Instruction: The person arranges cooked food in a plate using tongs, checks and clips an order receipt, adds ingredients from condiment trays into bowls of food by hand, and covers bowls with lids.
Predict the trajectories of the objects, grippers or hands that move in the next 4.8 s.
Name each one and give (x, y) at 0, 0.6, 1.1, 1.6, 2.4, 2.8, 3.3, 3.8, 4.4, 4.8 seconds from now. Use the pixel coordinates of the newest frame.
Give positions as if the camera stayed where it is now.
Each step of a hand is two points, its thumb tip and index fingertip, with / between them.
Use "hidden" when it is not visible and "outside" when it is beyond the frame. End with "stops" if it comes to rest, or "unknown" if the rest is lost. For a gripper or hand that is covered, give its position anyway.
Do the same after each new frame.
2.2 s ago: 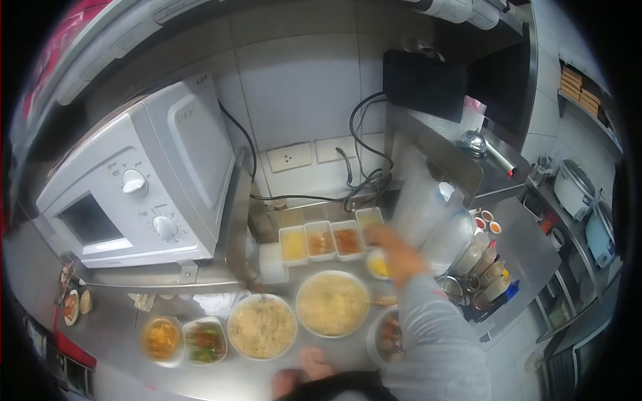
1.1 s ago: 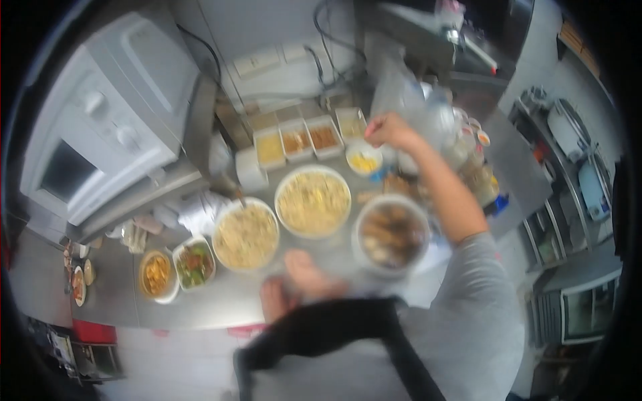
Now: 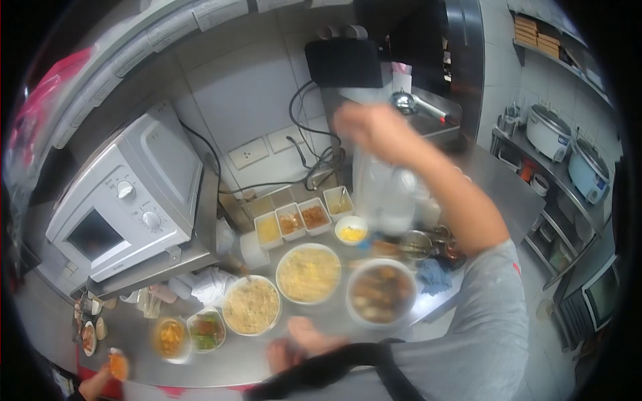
white printed order receipt: hidden (257, 78) (231, 282) (243, 287) (308, 285) (330, 284) (325, 293) (310, 318) (303, 311) (312, 281)
white printed order receipt: hidden hidden hidden hidden (283, 257) (285, 276) (273, 292) (231, 308) (244, 326) (274, 369)
left hand: (301, 353)/(287, 341) (286, 335)/(281, 322) (219, 267)/(234, 251) (226, 279)/(241, 267) (345, 296)/(335, 269) (321, 304)/(285, 266) (267, 299)/(260, 292) (204, 309)/(212, 316) (215, 325)/(215, 320) (270, 373)/(256, 367)
right hand: (349, 131)/(344, 124) (290, 63)/(272, 57) (263, 313)/(244, 310) (260, 288)/(241, 269) (329, 288)/(300, 259) (352, 279)/(326, 251) (345, 289)/(318, 271) (328, 310)/(304, 304) (330, 309)/(303, 294) (341, 289)/(313, 259)

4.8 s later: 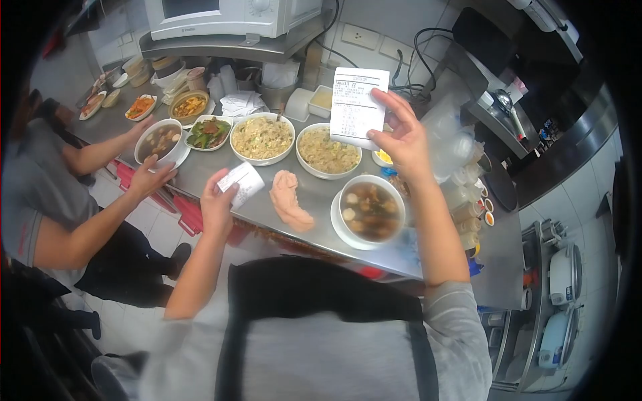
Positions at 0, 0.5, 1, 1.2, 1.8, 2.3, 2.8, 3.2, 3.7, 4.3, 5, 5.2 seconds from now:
white printed order receipt: (359, 107) (357, 103) (353, 100) (353, 98) (332, 86) (250, 62) (143, 66) (122, 71) (114, 72) (110, 71) (138, 4) outside
white printed order receipt: (241, 184) (235, 185) (214, 178) (209, 175) (184, 169) (140, 161) (91, 172) (84, 172) (80, 174) (77, 176) (71, 203) (69, 211)
left hand: (235, 184)/(228, 172) (230, 190)/(220, 171) (209, 183)/(201, 169) (204, 179)/(196, 165) (178, 173)/(169, 159) (133, 164)/(125, 153) (86, 174)/(81, 167) (78, 175)/(74, 169) (75, 176)/(71, 171) (72, 179)/(68, 174) (66, 207)/(62, 202) (65, 215)/(60, 211)
right hand: (373, 135)/(376, 92) (372, 129)/(374, 86) (368, 126)/(371, 84) (368, 123)/(369, 81) (348, 111)/(348, 68) (265, 84)/(262, 43) (154, 77)/(148, 49) (131, 79)/(125, 55) (122, 81)/(117, 57) (117, 80)/(112, 56) (149, 13)/outside outside

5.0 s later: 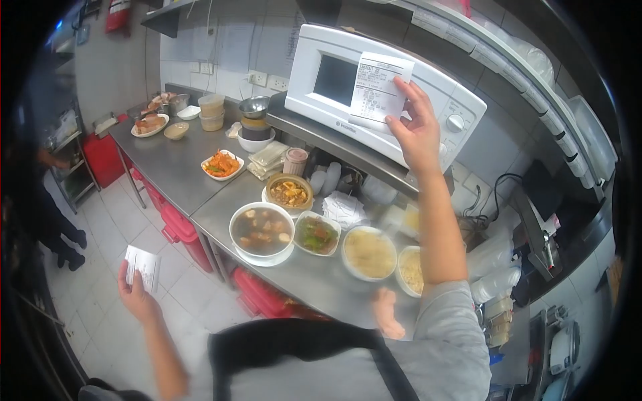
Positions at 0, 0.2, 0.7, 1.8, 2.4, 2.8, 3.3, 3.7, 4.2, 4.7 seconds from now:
white printed order receipt: (380, 91) (391, 76) (376, 40) (398, 25) (399, 26) (398, 25) (401, 25) (401, 25) (404, 28) (384, 15)
white printed order receipt: (142, 269) (138, 278) (138, 281) (132, 289) (135, 289) (137, 290) (137, 290) (137, 290) (137, 290) (132, 305)
left hand: (135, 272)/(125, 260) (132, 282)/(120, 271) (134, 287)/(120, 276) (129, 295)/(115, 285) unknown
right hand: (391, 119)/(397, 80) (403, 101)/(412, 65) (395, 46)/(396, 27) (417, 38)/(417, 16) (416, 40)/(417, 17) (415, 41)/(417, 18) (419, 42)/(420, 17) (420, 41)/(421, 17) (421, 40)/(418, 20) (404, 18)/(396, 7)

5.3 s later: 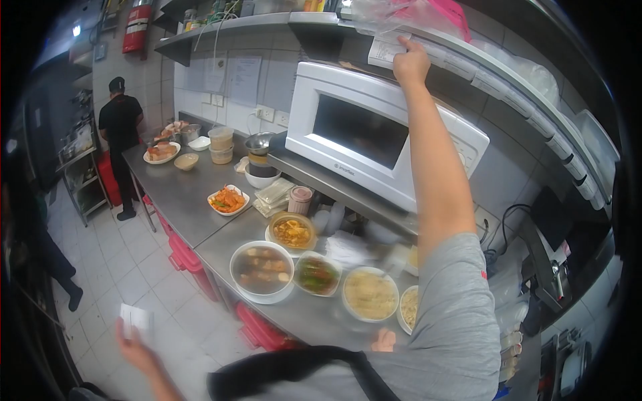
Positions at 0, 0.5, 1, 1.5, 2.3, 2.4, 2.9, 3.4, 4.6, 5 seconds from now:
white printed order receipt: (135, 323) (133, 325) (118, 342) (67, 335) (59, 257) (54, 247) (20, 256) hidden hidden hidden
left hand: (131, 328)/(118, 319) (131, 333)/(116, 321) (114, 350)/(97, 333) (59, 343)/(54, 327) (48, 255)/(49, 246) (43, 243)/(44, 240) unknown
right hand: (402, 54)/(399, 37) (418, 39)/(416, 41) (316, 74)/(336, 79) (94, 279)/(79, 264) (67, 259)/(67, 254) (61, 248)/(61, 242) (28, 255)/(29, 252) unknown

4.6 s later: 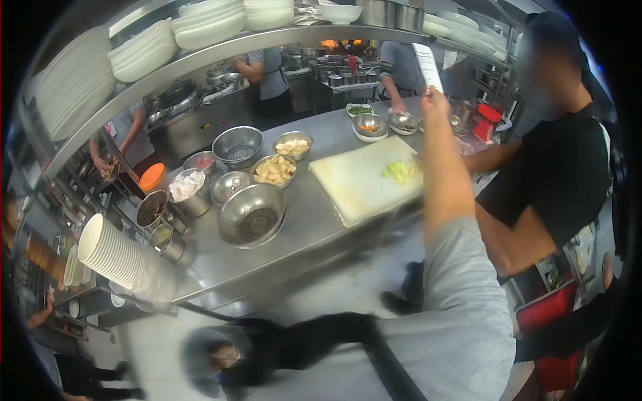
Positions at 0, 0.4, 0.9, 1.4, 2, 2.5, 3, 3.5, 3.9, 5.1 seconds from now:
white printed order receipt: (427, 67) (440, 64) hidden hidden hidden hidden hidden hidden hidden hidden
left hand: (262, 336)/(256, 331) (265, 329)/(257, 329) (282, 373)/(266, 371) outside outside outside unknown
right hand: (430, 84)/(431, 84) (442, 75)/(442, 75) (361, 90)/(345, 85) outside outside unknown

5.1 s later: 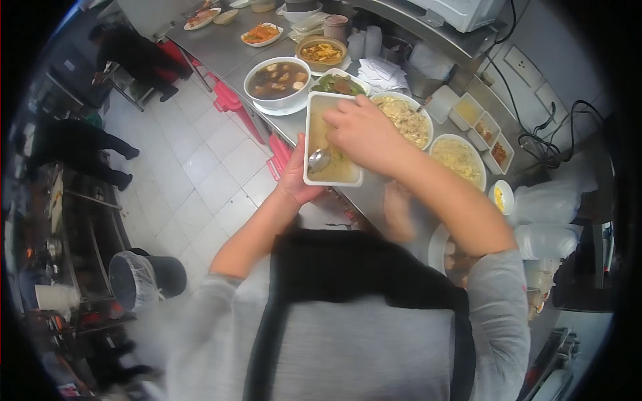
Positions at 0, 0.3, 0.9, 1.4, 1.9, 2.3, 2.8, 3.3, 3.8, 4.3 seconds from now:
white rectangular tray of pale green garnish: (334, 139) (267, 81) (274, 50) (263, 31) (337, 50) (531, 156) (521, 165) stops
small metal spoon: (320, 158) (258, 81) (264, 70) (271, 47) (332, 40) (527, 151) hidden hidden hidden hidden
left hand: (296, 132)/(330, 127) (236, 79)/(268, 76) (278, 54)/(277, 32) (271, 36)/(264, 18) (321, 69)/(348, 80) (364, 90)/(385, 105) (332, 94)/(353, 99) (319, 96)/(337, 97) (327, 97)/(342, 97) (316, 88)/(335, 90)
right hand: (343, 146)/(338, 139) (293, 79)/(290, 74) (280, 71)/(272, 63) (289, 60)/(285, 51) (339, 98)/(339, 86) (530, 175)/(528, 164) (517, 168)/(517, 162) (493, 154)/(493, 150) (497, 154)/(495, 148) (509, 149)/(511, 146)

